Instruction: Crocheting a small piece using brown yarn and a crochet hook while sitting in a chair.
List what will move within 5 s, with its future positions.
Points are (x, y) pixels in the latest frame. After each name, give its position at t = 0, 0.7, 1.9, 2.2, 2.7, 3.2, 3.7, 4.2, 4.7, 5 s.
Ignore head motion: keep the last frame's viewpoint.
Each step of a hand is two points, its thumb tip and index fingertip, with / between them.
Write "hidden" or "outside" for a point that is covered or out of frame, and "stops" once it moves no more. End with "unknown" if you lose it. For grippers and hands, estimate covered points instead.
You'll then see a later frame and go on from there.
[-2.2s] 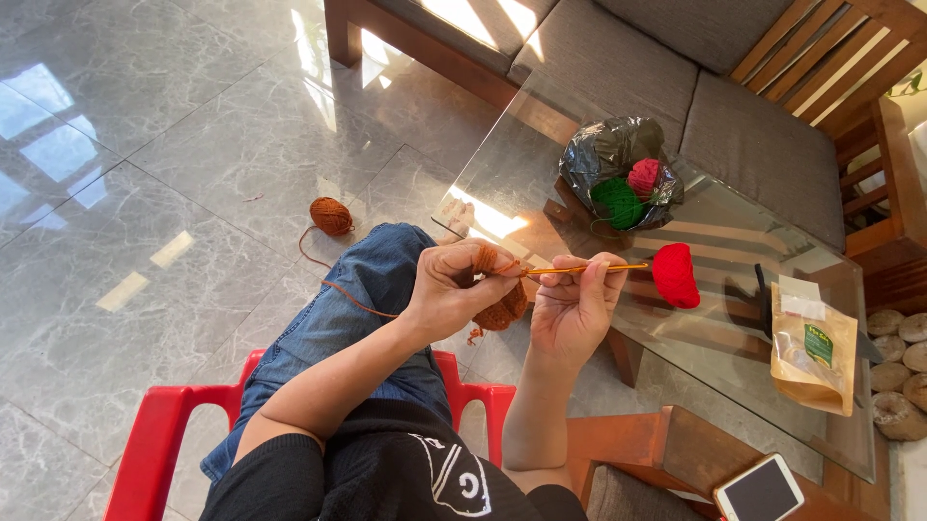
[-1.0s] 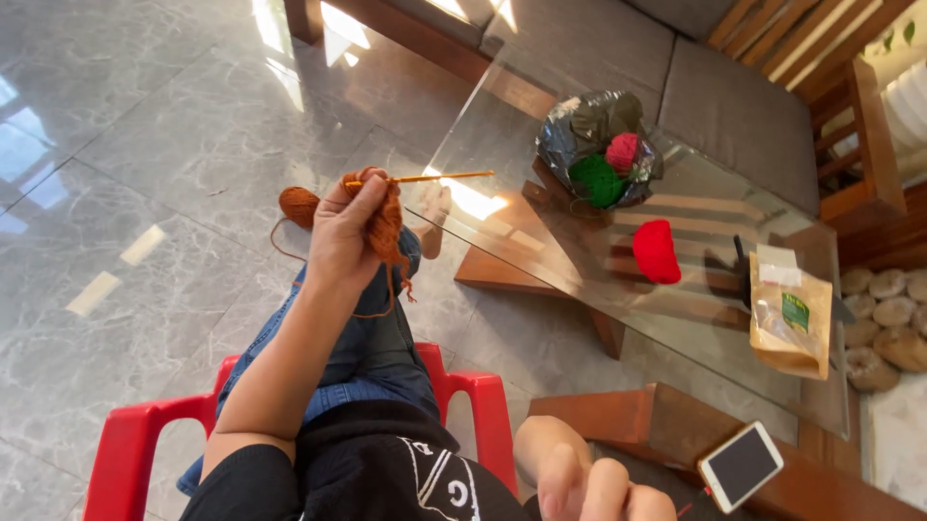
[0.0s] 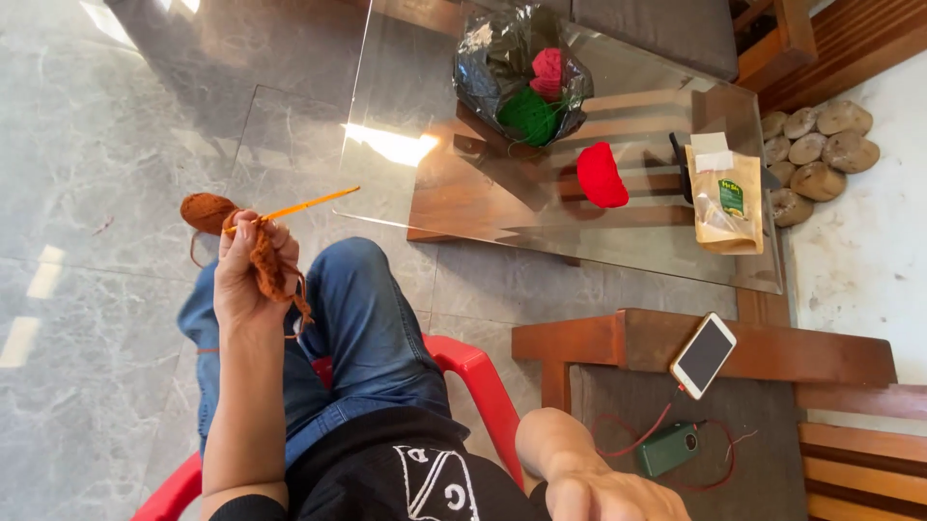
orange crochet hook: (294, 208) (470, 264) (485, 269) (494, 296) (458, 320) (505, 315) (504, 303) (497, 289) (481, 269) (448, 302)
small brown crocheted piece: (268, 266) (444, 301) (461, 312) (445, 302) (439, 304) (434, 317) (398, 323) (378, 325) (431, 274) (414, 295)
left hand: (245, 227)/(244, 218) (459, 277)/(452, 270) (375, 258)/(383, 193) (445, 279)/(380, 185) (448, 286)/(389, 193) (437, 312)/(418, 198) (416, 312)/(443, 217) (407, 308)/(457, 252) (441, 271)/(399, 194) (432, 271)/(412, 199)
right hand: (496, 517)/(550, 472) (499, 279)/(476, 241) (468, 273)/(461, 282) (472, 286)/(471, 280) (443, 298)/(444, 293) (482, 312)/(478, 304) (485, 307)/(477, 303) (484, 294)/(474, 292) (472, 264)/(465, 264) (429, 288)/(434, 286)

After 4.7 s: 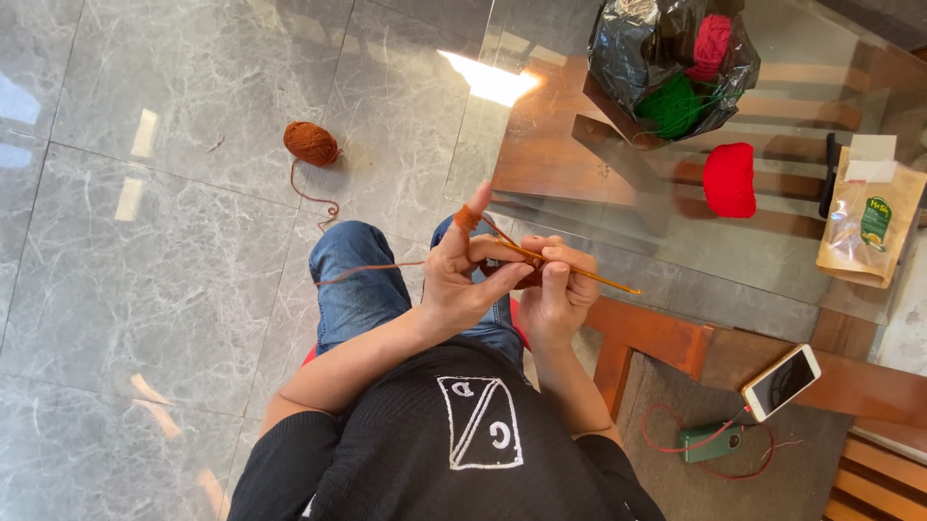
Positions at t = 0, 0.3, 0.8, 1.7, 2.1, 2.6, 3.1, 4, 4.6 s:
orange crochet hook: (569, 268) (534, 300) (596, 317) (585, 280) (576, 281) (556, 294) (601, 293) (570, 274) (581, 281)
small brown crocheted piece: (517, 274) (500, 295) (500, 313) (505, 298) (524, 291) (516, 294) (553, 285) (522, 281) (532, 292)
left hand: (527, 270)/(481, 189) (519, 272)/(491, 187) (511, 296)/(504, 203) (524, 281)/(523, 223) (520, 283)/(529, 216) (527, 286)/(522, 204) (534, 262)/(539, 248) (517, 281)/(502, 229) (512, 285)/(501, 248)
right hand: (561, 264)/(549, 258) (513, 284)/(518, 283) (585, 318)/(568, 304) (577, 280)/(563, 277) (561, 273)/(549, 261) (529, 277)/(536, 269) (584, 272)/(590, 268) (555, 258)/(556, 247) (569, 267)/(571, 255)

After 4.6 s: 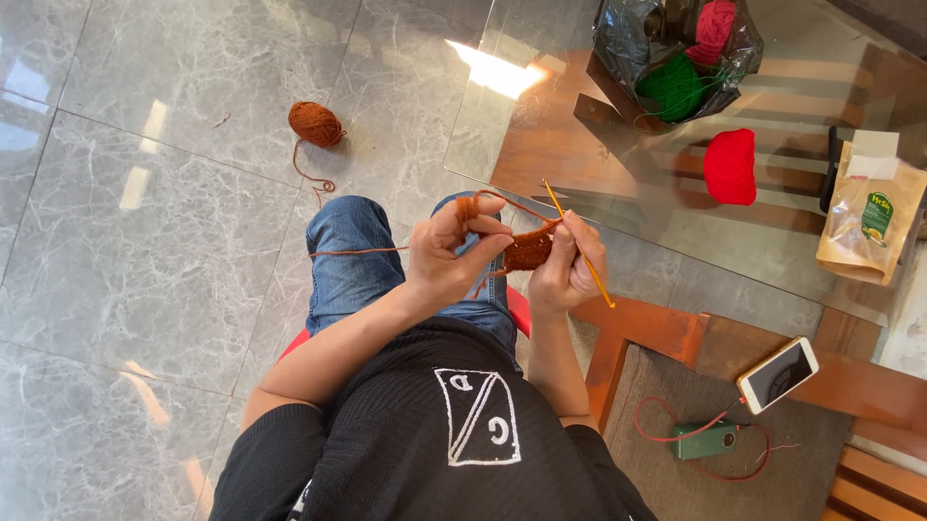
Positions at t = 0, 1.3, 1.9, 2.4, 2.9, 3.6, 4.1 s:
orange crochet hook: (578, 243) (502, 262) (481, 279) (487, 306) (487, 305) (493, 296) (489, 294)
small brown crocheted piece: (529, 250) (474, 271) (456, 290) (457, 298) stops
left hand: (509, 241)/(499, 202) (462, 260)/(459, 274) (449, 297)/(460, 296) (445, 318)/(451, 310) (456, 323)/(447, 318) (366, 286)/(381, 273) (322, 277)/(323, 257)
right hand: (566, 229)/(569, 217) (489, 250)/(488, 244) (471, 274)/(460, 268) (478, 305)/(465, 297) (476, 318)/(469, 296) (466, 323)/(474, 295) (468, 320)/(472, 294)

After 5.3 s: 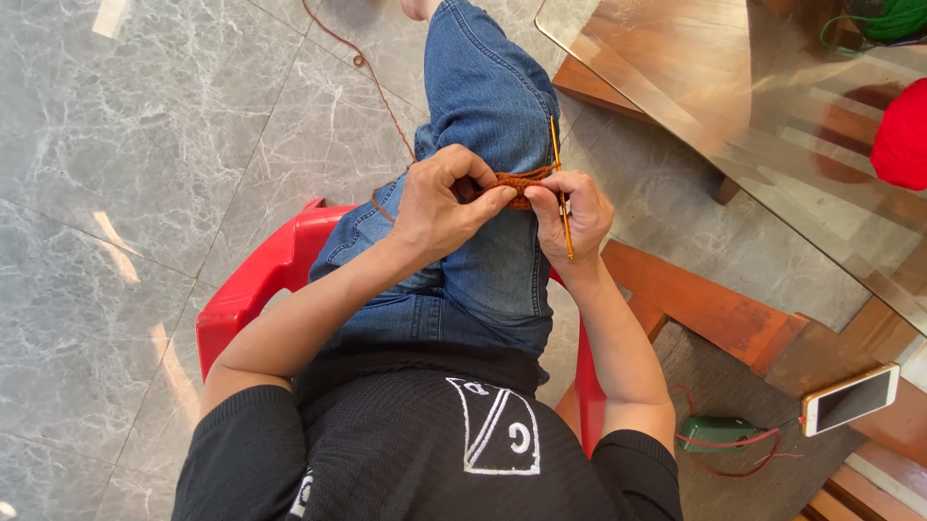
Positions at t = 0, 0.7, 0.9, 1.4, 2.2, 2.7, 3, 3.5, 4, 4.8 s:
orange crochet hook: (561, 190) (563, 187) (565, 201) (566, 209) (590, 305) (691, 331) (727, 334) (785, 375) (815, 434) (736, 418)
small brown crocheted piece: (519, 190) (524, 192) (526, 198) (527, 204) (520, 307) (612, 352) (636, 346) (675, 353) (704, 388) (678, 386)
left hand: (509, 192)/(495, 187) (508, 194)/(500, 186) (516, 219)/(512, 206) (511, 209)/(512, 199) (540, 295)/(581, 257) (615, 363)/(602, 346) (625, 337)/(611, 329) (566, 362)/(544, 364) (550, 395)/(497, 395) (705, 437)/(750, 292)
right hand: (530, 187)/(542, 186) (541, 193)/(548, 181) (541, 208)/(547, 193) (550, 211)/(546, 212) (584, 328)/(580, 291) (668, 322)/(679, 306) (720, 338)/(712, 303) (785, 366)/(780, 340) (823, 411)/(813, 397) (721, 367)/(756, 406)

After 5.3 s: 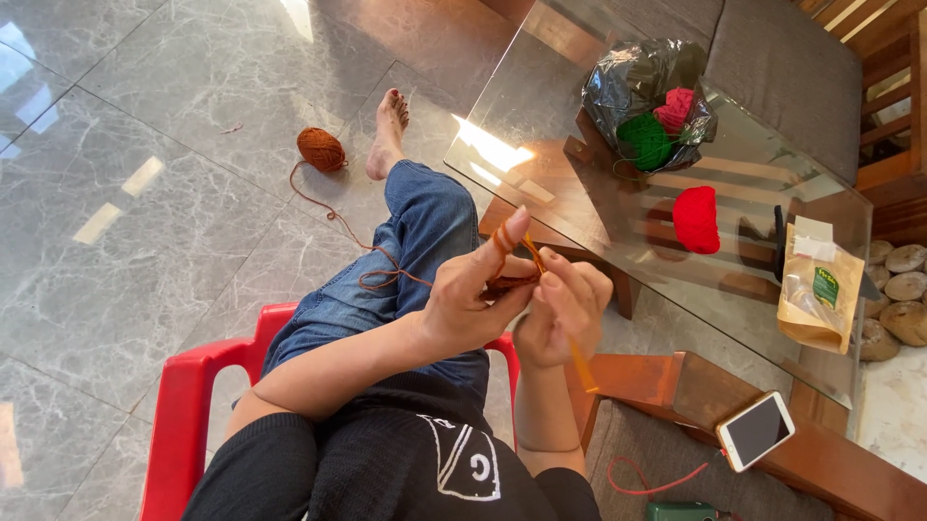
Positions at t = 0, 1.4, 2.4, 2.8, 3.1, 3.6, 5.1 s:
orange crochet hook: (561, 313) (598, 282) (603, 328) (545, 325) (583, 326) (615, 308) (550, 314)
small brown crocheted piece: (510, 287) (482, 278) (485, 281) (501, 280) (503, 287) (488, 295) (500, 303)
left hand: (535, 277)/(522, 212) (512, 284)/(523, 251) (515, 289)/(523, 259) (527, 276)/(522, 218) (529, 303)/(532, 244) (519, 301)/(526, 277) (526, 304)/(504, 183)
right hand: (542, 287)/(543, 279) (608, 284)/(586, 281) (569, 319)/(559, 303) (526, 313)/(537, 302) (566, 329)/(562, 304) (603, 307)/(587, 302) (532, 306)/(534, 312)

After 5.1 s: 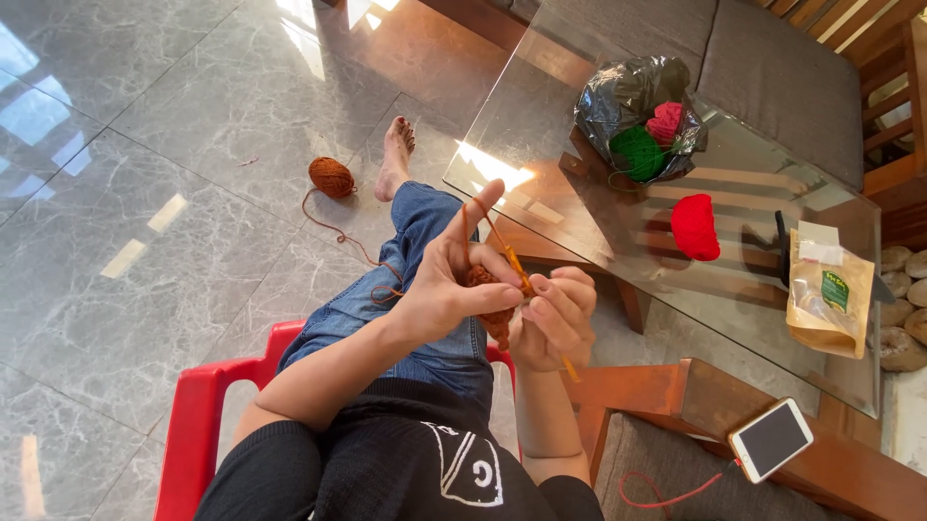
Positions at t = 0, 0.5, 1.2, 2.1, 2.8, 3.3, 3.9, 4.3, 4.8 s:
orange crochet hook: (542, 313) (587, 328) (599, 315) (556, 321) (596, 277) (615, 296) (612, 342) (567, 346) (611, 337)
small brown crocheted piece: (492, 302) (478, 301) (465, 312) (507, 281) (494, 285) (494, 293) (498, 291) (506, 277) (505, 305)
left hand: (517, 302)/(492, 190) (504, 311)/(493, 181) (500, 313)/(539, 229) (532, 290)/(471, 185) (519, 310)/(485, 174) (517, 310)/(505, 202) (516, 297)/(508, 204) (527, 300)/(503, 203) (520, 309)/(508, 192)
right hand: (524, 306)/(526, 311) (573, 328)/(567, 315) (593, 318)/(585, 310) (541, 300)/(549, 297) (607, 279)/(591, 276) (612, 300)/(599, 294) (582, 333)/(577, 321) (543, 329)/(555, 319) (597, 340)/(589, 318)

